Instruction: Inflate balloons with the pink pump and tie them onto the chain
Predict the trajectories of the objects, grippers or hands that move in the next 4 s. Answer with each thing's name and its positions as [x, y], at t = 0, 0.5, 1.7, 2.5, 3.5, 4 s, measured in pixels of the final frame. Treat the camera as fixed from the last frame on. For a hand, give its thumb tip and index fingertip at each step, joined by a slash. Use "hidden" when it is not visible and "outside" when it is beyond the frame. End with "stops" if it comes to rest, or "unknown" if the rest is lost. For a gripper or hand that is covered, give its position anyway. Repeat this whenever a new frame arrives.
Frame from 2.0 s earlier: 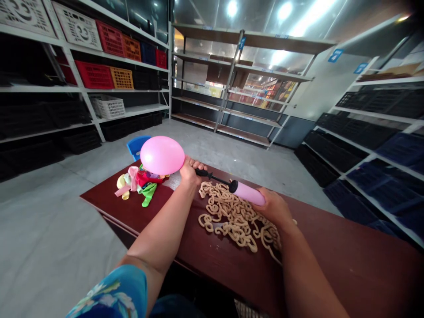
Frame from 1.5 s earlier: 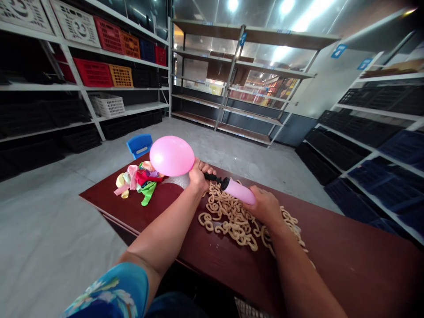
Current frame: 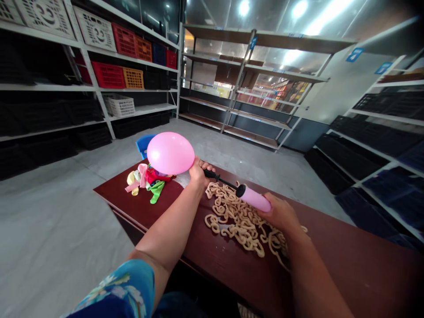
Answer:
pink balloon: [171, 154] [180, 153] [169, 153] [168, 151] [171, 153] [186, 156]
pink hand pump with black nozzle: [248, 195] [238, 191] [250, 196] [252, 195] [252, 196] [255, 197]
left hand: [199, 155]/[200, 167] [206, 157]/[207, 169] [200, 157]/[200, 166] [199, 156]/[199, 166] [202, 157]/[201, 168] [218, 164]/[217, 176]
right hand: [259, 209]/[263, 203] [251, 208]/[253, 197] [262, 209]/[262, 200] [262, 209]/[262, 200] [260, 210]/[260, 201] [241, 208]/[245, 184]

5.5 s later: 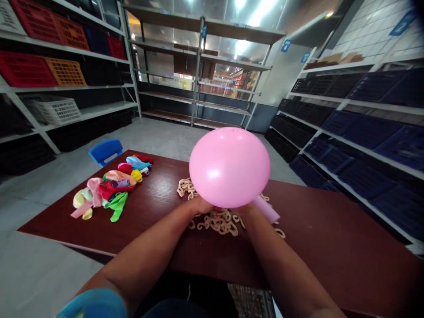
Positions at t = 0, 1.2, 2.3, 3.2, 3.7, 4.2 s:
pink balloon: [229, 167] [197, 141] [211, 147] [221, 156] [214, 151] [204, 151]
curly tan chain link: hidden [212, 199] [233, 175] [219, 184] [208, 176] [187, 172]
left hand: [218, 190]/[212, 192] [190, 161]/[188, 166] [204, 167]/[206, 173] [217, 178]/[220, 186] [205, 173]/[207, 177] [200, 171]/[198, 175]
right hand: [225, 194]/[214, 183] [205, 206]/[205, 199] [245, 173]/[236, 178] [220, 186]/[216, 184] [213, 179]/[212, 173] [187, 171]/[186, 163]

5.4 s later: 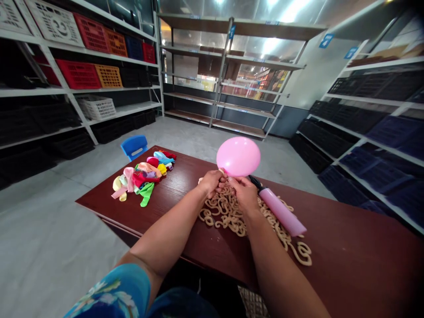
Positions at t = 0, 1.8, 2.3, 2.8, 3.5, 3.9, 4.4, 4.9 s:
pink balloon: [238, 157] [237, 153] [233, 156] [234, 156] [232, 157] [228, 157] [233, 144] [231, 151]
curly tan chain link: [225, 175] [231, 179] [230, 180] [235, 181] [241, 182] [235, 175] [221, 169] [209, 164]
left hand: [226, 170]/[225, 176] [231, 175]/[232, 182] [230, 174]/[229, 184] [237, 181]/[235, 190] [237, 179]/[235, 190] [230, 171]/[229, 178] [226, 158]/[222, 167] [174, 155]/[175, 150]

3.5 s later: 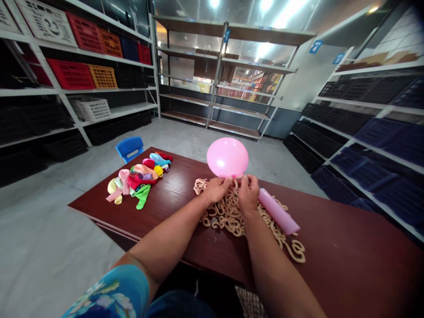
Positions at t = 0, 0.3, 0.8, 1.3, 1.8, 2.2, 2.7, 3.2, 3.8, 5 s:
pink balloon: [227, 158] [224, 158] [229, 146] [227, 152] [227, 152] hidden hidden hidden hidden hidden
pink hand pump with black nozzle: [273, 207] [273, 207] [273, 207] [273, 207] [273, 207] [273, 207] [273, 207] [273, 207] [277, 212] [230, 186]
red balloon with gold print: [166, 156] [166, 156] [166, 156] [169, 156] [171, 150] [207, 175] [226, 189] [228, 184] [190, 165] [183, 165]
curly tan chain link: [237, 183] [230, 176] [217, 170] [206, 165] hidden hidden hidden hidden hidden hidden
left hand: [233, 180]/[231, 190] [226, 172]/[226, 179] [222, 159]/[218, 168] [170, 157]/[171, 151] [173, 152]/[172, 153] [208, 167]/[207, 170] [216, 173]/[221, 190] [219, 173]/[245, 195] [201, 164]/[202, 161] [190, 162]/[190, 158]
right hand: [243, 177]/[242, 178] [233, 179]/[232, 174] [229, 182]/[229, 175] [227, 184]/[224, 177] [226, 184]/[223, 177] [229, 180]/[224, 176] [231, 178]/[231, 176] [231, 181]/[231, 179] [240, 178]/[244, 173] [233, 195]/[234, 181]

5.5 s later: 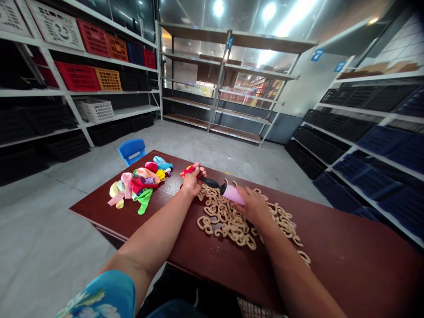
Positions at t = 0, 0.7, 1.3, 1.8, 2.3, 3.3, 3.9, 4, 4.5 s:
pink hand pump with black nozzle: [230, 193] [227, 192] [228, 190] [238, 191] [227, 192] [243, 188] [236, 189] [236, 188] [244, 189]
red balloon with gold print: [188, 170] [187, 183] [184, 179] [165, 160] [175, 163] [168, 162] [183, 166] [182, 165] [161, 156]
left hand: [200, 167]/[198, 164] [198, 165]/[204, 169] [189, 161]/[195, 176] [177, 154]/[182, 168] [189, 158]/[192, 173] [189, 159]/[190, 170] [203, 165]/[203, 177] [203, 164]/[203, 175] [186, 155]/[186, 166]
right hand: [236, 201]/[236, 188] [230, 202]/[232, 187] [235, 198]/[239, 186] [246, 199]/[250, 193] [237, 201]/[241, 195] [252, 192]/[255, 187] [247, 192]/[250, 188] [244, 193]/[248, 188] [252, 195]/[255, 190]

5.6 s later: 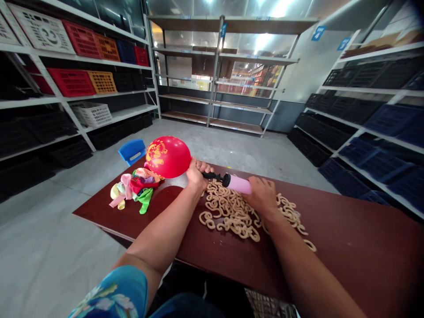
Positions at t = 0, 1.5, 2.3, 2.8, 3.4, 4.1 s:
pink hand pump with black nozzle: [235, 183] [246, 183] [246, 183] [232, 184] [240, 184] [246, 184]
red balloon with gold print: [168, 157] [151, 158] [146, 157] [167, 158] [156, 160] [144, 157]
left hand: [195, 156]/[197, 169] [181, 153]/[182, 165] [179, 152]/[180, 164] [197, 157]/[198, 171] [187, 157]/[189, 169] [179, 154]/[181, 165]
right hand: [245, 189]/[249, 185] [257, 188]/[259, 182] [258, 189]/[260, 182] [243, 190]/[247, 186] [252, 191]/[254, 184] [259, 191]/[260, 184]

